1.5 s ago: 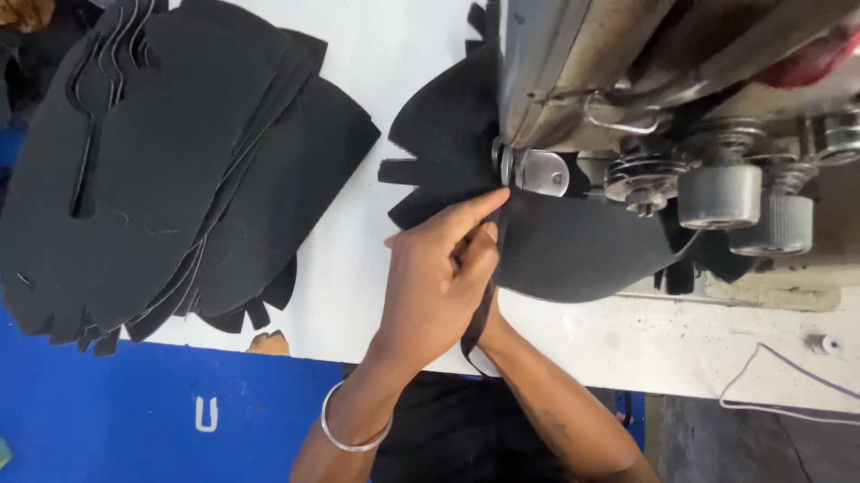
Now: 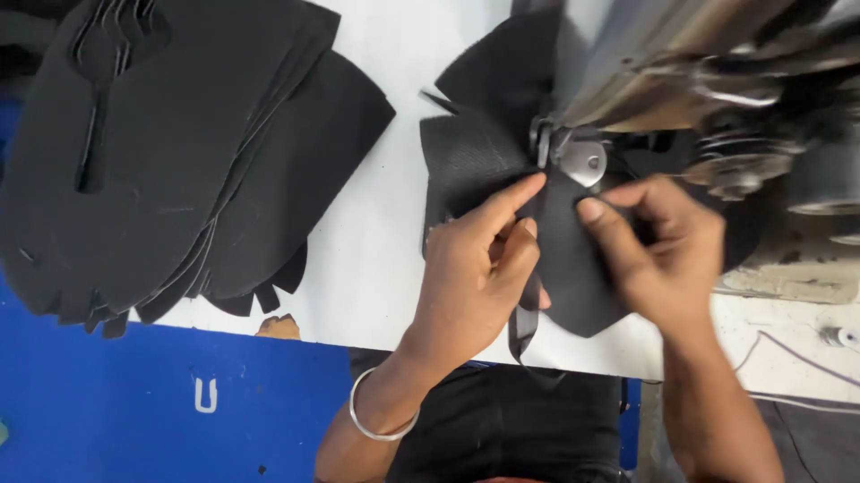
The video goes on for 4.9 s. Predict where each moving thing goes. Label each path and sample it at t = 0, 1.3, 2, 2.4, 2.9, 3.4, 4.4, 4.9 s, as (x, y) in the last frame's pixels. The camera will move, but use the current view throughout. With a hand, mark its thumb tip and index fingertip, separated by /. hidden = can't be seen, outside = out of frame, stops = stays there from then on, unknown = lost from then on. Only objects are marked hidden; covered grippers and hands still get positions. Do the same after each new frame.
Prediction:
black fabric shoe upper: (517, 181) (465, 149) (493, 178) (492, 154) (475, 124) (473, 118) (440, 176) (440, 176)
black binding tape: (524, 322) (525, 304) (512, 295) (501, 271) (529, 260) (529, 260) (528, 275) (560, 319)
left hand: (538, 234)/(546, 180) (521, 250)/(529, 188) (482, 141)/(477, 109) (487, 97)/(480, 66) (416, 103)/(361, 46) (410, 254)/(397, 221) (475, 298)/(466, 281) (544, 249)/(544, 214)
right hand: (586, 209)/(599, 212) (536, 223)/(506, 231) (500, 356)/(497, 369) (479, 351)/(476, 364) (553, 314)/(552, 301) (701, 112)/(711, 100) (525, 348)/(516, 352) unknown

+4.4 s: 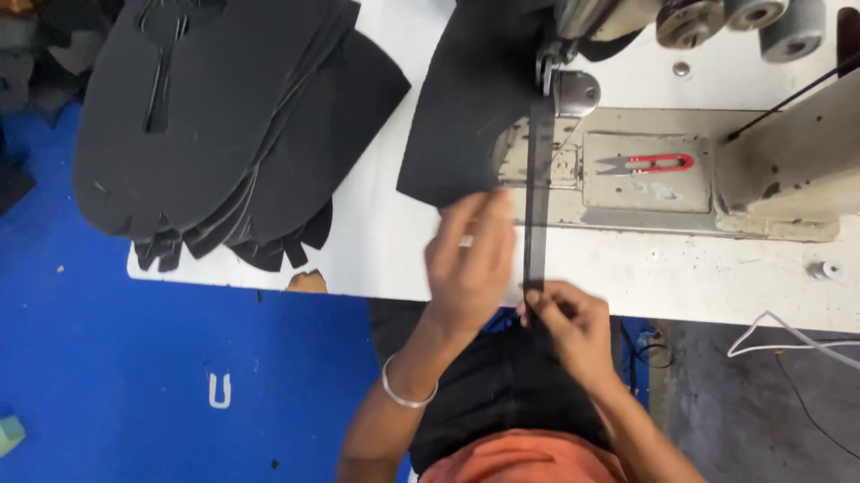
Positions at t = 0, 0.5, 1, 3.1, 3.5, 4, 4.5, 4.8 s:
black fabric shoe upper: (195, 107) (195, 107) (195, 107) (280, 180) (489, 226) (535, 166) (526, 133) (527, 115)
black binding tape: (537, 228) (568, 247) (539, 254) (501, 205) (554, 239) (539, 233) (527, 235) (523, 217)
left hand: (501, 211)/(497, 187) (552, 195)/(551, 162) (540, 234)/(543, 192) (231, 323)/(224, 282) (508, 236)/(499, 192) (522, 138)/(499, 100) (519, 99)/(501, 61) (518, 81)/(503, 44)

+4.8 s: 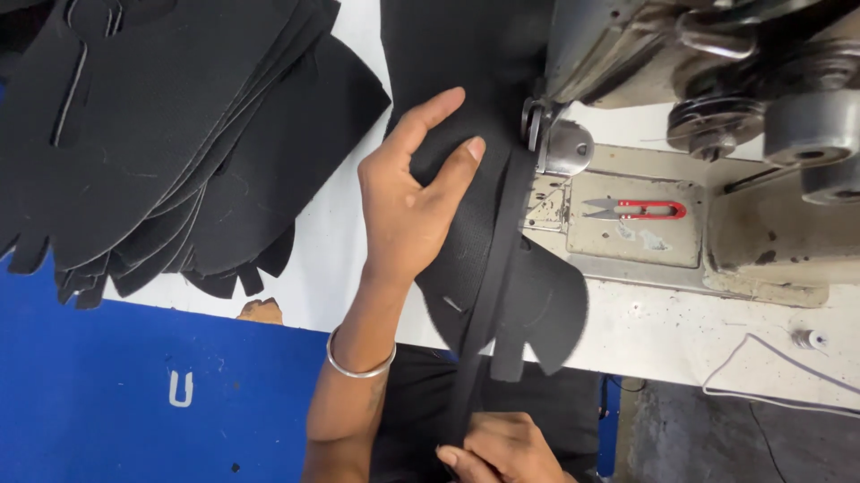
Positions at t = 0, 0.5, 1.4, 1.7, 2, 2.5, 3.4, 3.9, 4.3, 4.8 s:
black fabric shoe upper: (484, 195) (477, 167) (510, 189) (517, 173) (516, 176) (521, 170) (512, 183) (514, 180) (504, 182) (495, 188)
black binding tape: (494, 275) (506, 203) (476, 304) (488, 296) (485, 299) (496, 305) (492, 288) (489, 293) (473, 314) (485, 309)
left hand: (477, 143)/(459, 94) (513, 231)/(476, 183) (482, 233)/(496, 199) (493, 202)/(508, 170) (492, 195)/(499, 168) (500, 220)/(505, 179) (501, 211)/(508, 172) (497, 213)/(509, 175) (486, 216)/(503, 175) (496, 216)/(502, 168)
right hand: (444, 458)/(484, 466) (452, 430)/(486, 445) (569, 247)/(581, 207) (584, 218)/(583, 182) (582, 208)/(578, 178) (551, 212)/(565, 182) (467, 247)/(458, 234) (629, 134)/(623, 126) (583, 169)/(599, 181) (534, 211)/(530, 211)

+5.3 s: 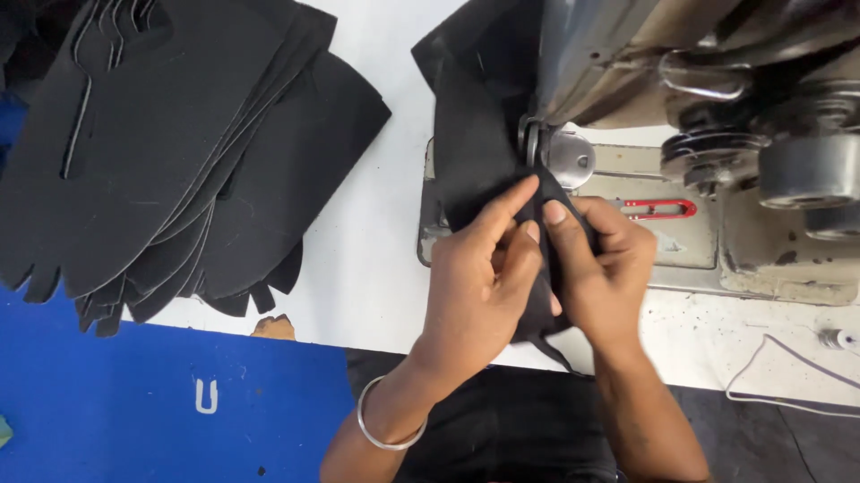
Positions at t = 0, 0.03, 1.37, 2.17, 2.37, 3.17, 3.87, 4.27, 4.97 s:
black fabric shoe upper: (497, 174) (498, 174) (469, 188) (480, 159) (410, 213) stops
black fabric shoe upper: (121, 150) (121, 150) (121, 150) (121, 150) (121, 150) (333, 209) (514, 259) (510, 238) (515, 189)
black binding tape: (540, 335) (543, 336) (508, 284) (503, 274) (501, 264) (510, 279) (538, 324) (529, 313) (528, 302)
left hand: (536, 237)/(542, 187) (537, 236)/(543, 187) (475, 202)/(406, 127) (484, 110)/(471, 61) (402, 127)/(336, 54) unknown
right hand: (550, 209)/(541, 218) (548, 209)/(539, 219) (502, 338)/(504, 353) (486, 373)/(489, 380) (479, 349)/(485, 360) (492, 374)/(497, 384) outside outside (494, 464)/(516, 471)

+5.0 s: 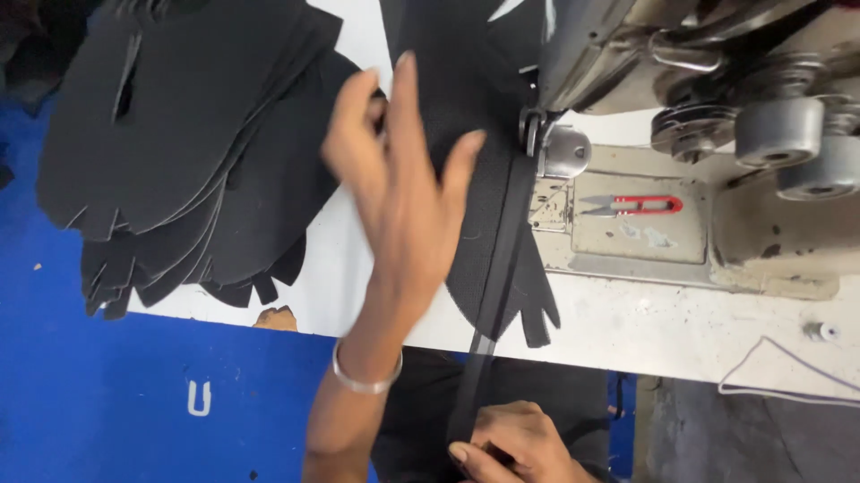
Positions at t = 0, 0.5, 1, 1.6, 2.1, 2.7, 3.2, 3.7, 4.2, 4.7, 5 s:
black fabric shoe upper: (484, 174) (460, 167) (458, 156) (532, 229) (519, 192) (529, 180) (524, 180) (521, 183) (508, 186) (512, 186) (512, 175)
black binding tape: (497, 288) (466, 402) (482, 316) (497, 310) (496, 271) (505, 286) (502, 280) (507, 279) (482, 293) (473, 294) (489, 297)
left hand: (475, 140)/(421, 82) (504, 231)/(484, 210) (486, 220)/(483, 198) (500, 232)/(511, 193) (496, 209)/(506, 167) (496, 211)/(508, 173) (497, 209)/(506, 166) (502, 214)/(508, 164) (490, 220)/(501, 165) (479, 206)/(504, 170) (494, 221)/(512, 168)
right hand: (457, 446)/(479, 454) (463, 450)/(486, 460) (476, 416)/(487, 421) (554, 296)/(567, 271) (578, 226)/(587, 192) (569, 211)/(582, 171) (530, 229)/(542, 192) (503, 240)/(505, 216) (439, 264)/(455, 241) (641, 167)/(630, 164) (593, 132)/(588, 120)

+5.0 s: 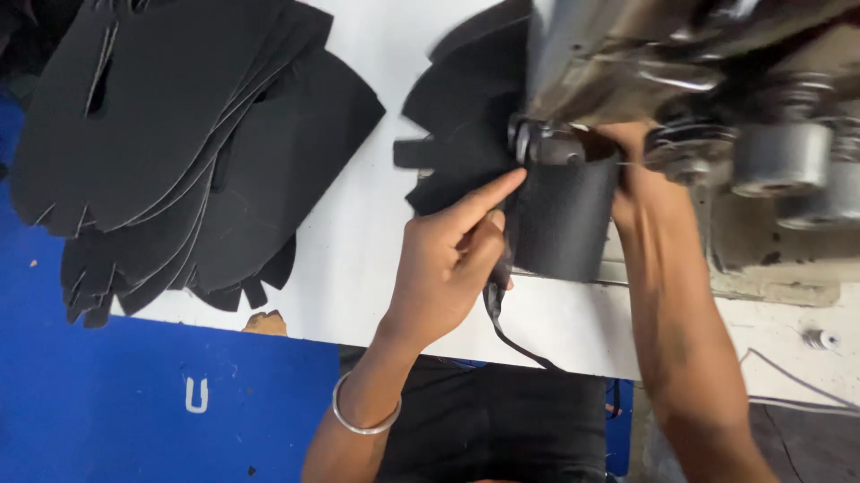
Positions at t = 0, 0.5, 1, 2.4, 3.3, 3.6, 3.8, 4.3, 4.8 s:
black fabric shoe upper: (517, 174) (516, 193) (483, 156) (485, 157) (502, 126) stops
black fabric shoe upper: (141, 105) (141, 105) (141, 105) (141, 105) (141, 105) (160, 125) (181, 96) (272, 165) (472, 315)
black binding tape: (494, 302) (524, 330) (536, 288) (497, 292) (496, 285) (485, 282) (494, 275) (501, 281) (515, 315)
left hand: (499, 224)/(516, 169) (512, 239)/(520, 175) (523, 244)/(519, 178) (460, 137)/(448, 100) (241, 64)/(230, 76) (72, 102)/(34, 120) (112, 97)/(37, 105) unknown
right hand: (601, 128)/(595, 116) (566, 225)/(572, 217) (539, 228)/(536, 216) (467, 431)/(457, 435) (462, 409)/(460, 405) (488, 401)/(490, 363) (508, 263)/(510, 245) (486, 358)/(488, 379) outside

